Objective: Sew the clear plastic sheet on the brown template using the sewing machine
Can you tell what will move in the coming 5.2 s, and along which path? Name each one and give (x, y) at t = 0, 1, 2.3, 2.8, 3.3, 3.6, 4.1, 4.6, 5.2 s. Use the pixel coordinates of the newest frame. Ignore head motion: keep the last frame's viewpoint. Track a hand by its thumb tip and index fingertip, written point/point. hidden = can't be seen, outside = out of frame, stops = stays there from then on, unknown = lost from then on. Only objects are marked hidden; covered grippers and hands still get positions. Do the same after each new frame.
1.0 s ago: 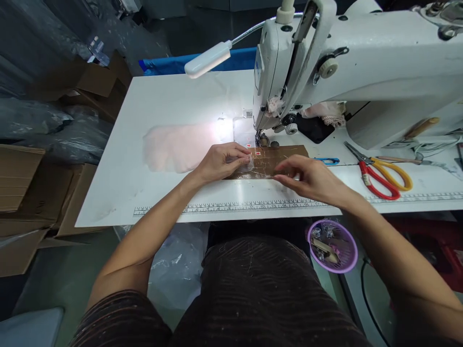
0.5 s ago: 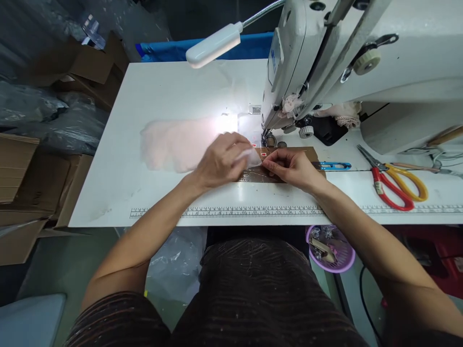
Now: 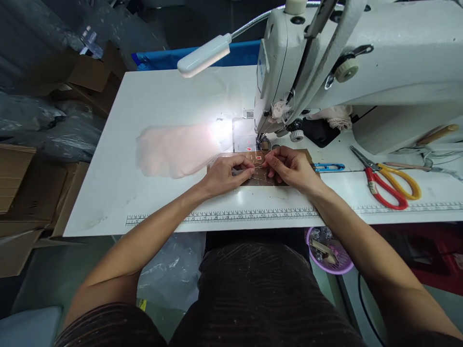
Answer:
sheer translucent sheet: (256, 164) (252, 171) (250, 173) (250, 171) (245, 170) (245, 169) (246, 172) (236, 168) (294, 143)
left hand: (254, 172)/(253, 174) (248, 176)/(248, 179) (247, 178)/(247, 181) (252, 179)/(249, 183) (251, 178)/(250, 181) (252, 178)/(251, 180) (253, 187)/(253, 187) (243, 170)/(240, 162) (239, 154)/(238, 148)
right hand: (263, 159)/(265, 163) (257, 171)/(260, 175) (256, 176)/(258, 177) (256, 174)/(260, 177) (285, 165)/(287, 160) (248, 176)/(245, 173) (267, 173)/(271, 181) (251, 169)/(251, 169) (304, 140)/(312, 137)

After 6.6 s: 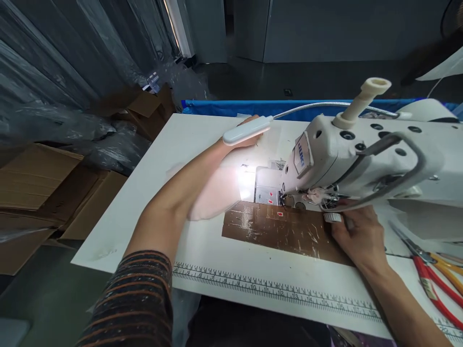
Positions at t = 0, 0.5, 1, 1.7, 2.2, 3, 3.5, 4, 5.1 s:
sheer translucent sheet: (354, 205) (366, 208) (368, 212) stops
sheer translucent sheet: hidden hidden (203, 195) (264, 231) (287, 232) (281, 231) (286, 226) (280, 224) (272, 224)
right hand: (336, 215)/(326, 213) (335, 217)/(325, 215) (323, 230)/(311, 230) (261, 234)/(259, 221) (298, 227)/(294, 221) (303, 219)/(303, 224) (301, 203)/(306, 214) (303, 223)/(318, 231) (281, 227)/(279, 221)

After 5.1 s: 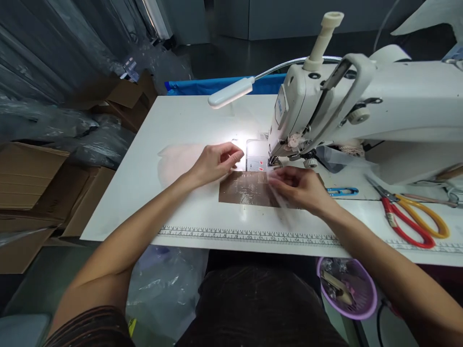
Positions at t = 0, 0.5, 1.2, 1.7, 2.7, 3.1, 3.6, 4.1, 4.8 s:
sheer translucent sheet: (260, 183) (251, 187) (252, 185) (254, 184) (256, 185) (259, 183) (259, 181) (259, 181) (262, 178)
left hand: (244, 154)/(242, 158) (247, 173)/(246, 159) (259, 209)/(259, 206) (260, 216)/(262, 210) (263, 204)/(265, 197) (266, 182)/(266, 175) (266, 179)/(269, 169) (266, 179)/(269, 169) (266, 184)/(266, 182)
right hand: (268, 182)/(267, 181) (276, 191)/(265, 184) (285, 189)/(270, 186) (283, 189)/(270, 186) (281, 199)/(267, 199) (281, 193)/(267, 192) (279, 188)/(267, 185) stops

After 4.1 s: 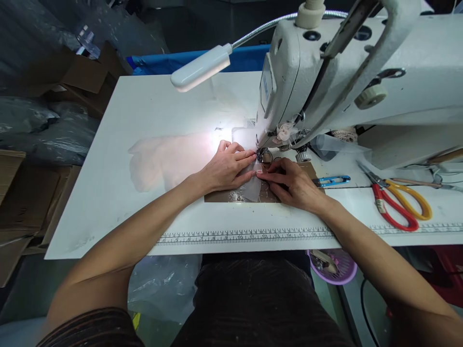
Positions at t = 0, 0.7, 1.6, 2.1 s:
sheer translucent sheet: (247, 176) (251, 173) (252, 164) (251, 160)
left hand: (255, 174)/(258, 161) (255, 179)/(255, 177) (254, 184)/(253, 186) (252, 187)/(255, 180)

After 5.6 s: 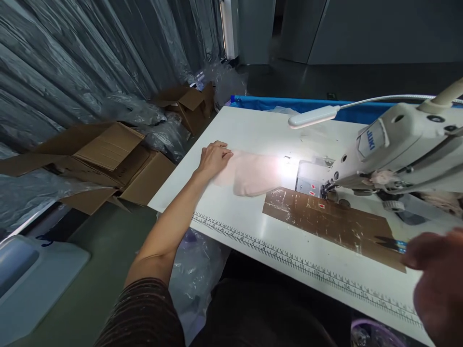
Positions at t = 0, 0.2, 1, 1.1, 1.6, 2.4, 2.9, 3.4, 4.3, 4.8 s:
sheer translucent sheet: (224, 171) (225, 171) (296, 212) (299, 215) (325, 220) (326, 211) (326, 217) (329, 219) (303, 209) (304, 208)

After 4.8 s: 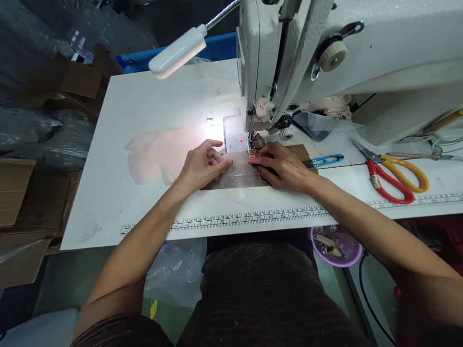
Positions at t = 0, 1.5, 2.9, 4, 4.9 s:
sheer translucent sheet: (236, 170) (236, 170) (240, 163) (243, 164) (243, 155)
left hand: (232, 164)/(225, 148) (232, 163)/(223, 147) (244, 159)/(250, 147) (247, 167)/(247, 166) (246, 172)/(246, 174)
right hand: (259, 169)/(248, 165) (268, 170)/(251, 167) (262, 169)/(248, 165) (263, 169)/(248, 164) (260, 166)/(246, 155)

